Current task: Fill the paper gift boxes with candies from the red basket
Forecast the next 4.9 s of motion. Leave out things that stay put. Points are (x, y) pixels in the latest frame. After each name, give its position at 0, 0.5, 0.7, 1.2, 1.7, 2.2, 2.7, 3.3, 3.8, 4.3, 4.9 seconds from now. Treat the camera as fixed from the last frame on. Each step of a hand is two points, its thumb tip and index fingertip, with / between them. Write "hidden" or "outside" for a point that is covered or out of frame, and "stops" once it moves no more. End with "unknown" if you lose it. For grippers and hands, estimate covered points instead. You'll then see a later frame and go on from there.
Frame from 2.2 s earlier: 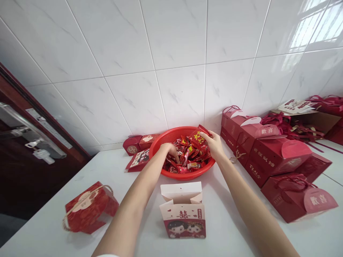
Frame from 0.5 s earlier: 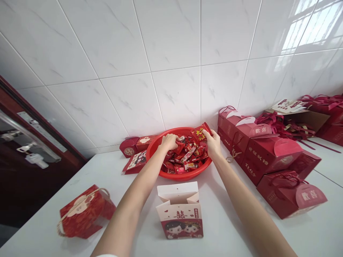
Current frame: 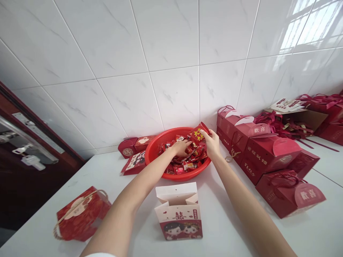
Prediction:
red snack packet with yellow characters: (199, 134) (200, 134) (200, 134) (199, 134) (199, 134) (199, 134) (198, 133) (208, 138) (208, 155) (208, 154) (176, 184)
small red wrapped candy: hidden hidden hidden hidden hidden hidden (179, 138) (165, 157) (175, 196) hidden hidden
right hand: (200, 129)/(202, 131) (200, 129)/(203, 132) (200, 129)/(202, 132) (200, 129)/(202, 132) (200, 129)/(202, 132) (200, 129)/(201, 132) (199, 129)/(200, 132) (207, 132)/(206, 132) (204, 148)/(205, 143) (203, 148)/(202, 140) (173, 187)/(169, 180)

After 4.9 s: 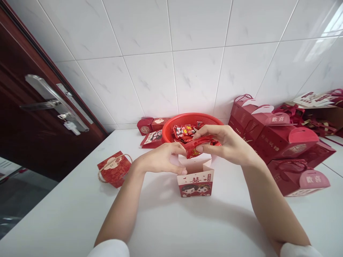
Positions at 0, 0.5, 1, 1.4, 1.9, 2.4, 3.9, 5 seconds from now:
cream and red gift box with cartoon children: (196, 178) (195, 182) (199, 182) (199, 182) (197, 169) (198, 158) hidden hidden
red snack packet with yellow characters: (199, 146) (193, 167) (200, 172) hidden hidden hidden hidden hidden
left hand: (188, 172)/(190, 162) (185, 177)/(193, 164) (185, 180)/(196, 161) (187, 174)/(196, 162) (190, 157)/(198, 141) (181, 137)/(182, 134) (195, 148)/(196, 148) (193, 150)/(194, 148)
right hand: (197, 148)/(193, 143) (195, 168)/(184, 169) (202, 167)/(190, 176) (203, 165)/(195, 168) (211, 162)/(202, 142) (209, 135)/(200, 130) unknown

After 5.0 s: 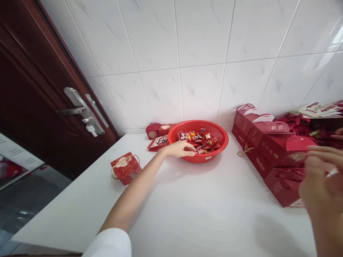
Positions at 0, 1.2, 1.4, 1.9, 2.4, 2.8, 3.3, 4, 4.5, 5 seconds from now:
red gift box with bride and groom: (158, 143) (151, 135) (150, 134) (214, 172) (207, 174) (200, 176) (210, 166) stops

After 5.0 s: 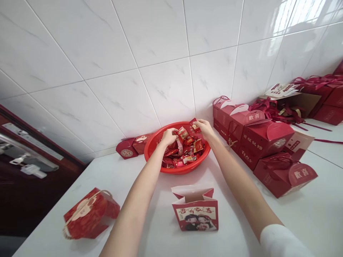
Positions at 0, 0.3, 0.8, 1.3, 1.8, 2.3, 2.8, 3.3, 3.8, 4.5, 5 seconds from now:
left hand: (176, 137)/(179, 132) (174, 130)/(176, 128) (176, 124)/(173, 130) (183, 125)/(180, 130) (199, 159)/(203, 145) (178, 137)/(177, 129) (173, 125)/(173, 128) (187, 140)/(186, 139) (181, 140)/(181, 139) (172, 130)/(171, 130) (174, 130)/(175, 122)
right hand: (192, 123)/(194, 124) (191, 123)/(193, 125) (191, 124)/(194, 125) (189, 129)/(193, 125) (198, 122)/(203, 121) (198, 121)/(202, 121) (197, 122)/(201, 121) (197, 122)/(202, 121) (198, 122)/(203, 121) (194, 124)/(200, 122) (190, 127)/(194, 125)

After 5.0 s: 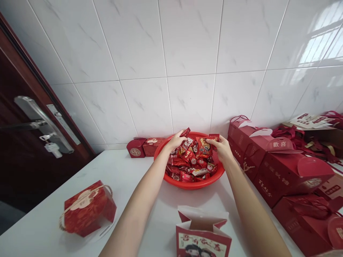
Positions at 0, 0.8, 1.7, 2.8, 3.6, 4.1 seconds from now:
red gift box with bride and groom: (203, 236) (203, 236) (203, 236) (203, 236) (197, 217) (194, 201)
red snack packet with golden picture: (206, 144) (205, 145) (212, 142) (278, 216) (212, 182) (193, 188)
left hand: (187, 139)/(189, 131) (189, 139)/(195, 135) (200, 161)/(206, 162) (194, 213)/(200, 229) (193, 210)/(198, 193) (187, 206)/(192, 181)
right hand: (206, 140)/(211, 138) (203, 140)/(207, 139) (213, 135)/(216, 136) (289, 198)/(266, 174) (207, 180)/(210, 164) (192, 182)/(190, 179)

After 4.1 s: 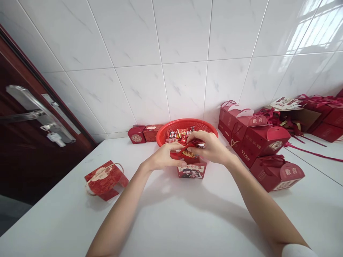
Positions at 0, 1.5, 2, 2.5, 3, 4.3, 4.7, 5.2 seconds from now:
red gift box with bride and groom: (191, 166) (192, 169) (192, 170) (192, 168) (191, 169) (191, 165) (194, 178) (193, 173)
left hand: (187, 166)/(189, 151) (188, 164)/(190, 155) (188, 166)/(192, 149) (189, 165)/(191, 147) (188, 163)/(190, 148) (191, 157)/(191, 147) (188, 159)/(189, 145) (186, 159)/(188, 145)
right hand: (190, 148)/(188, 146) (192, 153)/(187, 155) (195, 156)/(185, 155) (194, 159)/(191, 166) (187, 167)/(192, 170) (205, 156)/(206, 156) (202, 159)/(211, 160) (202, 159)/(211, 159)

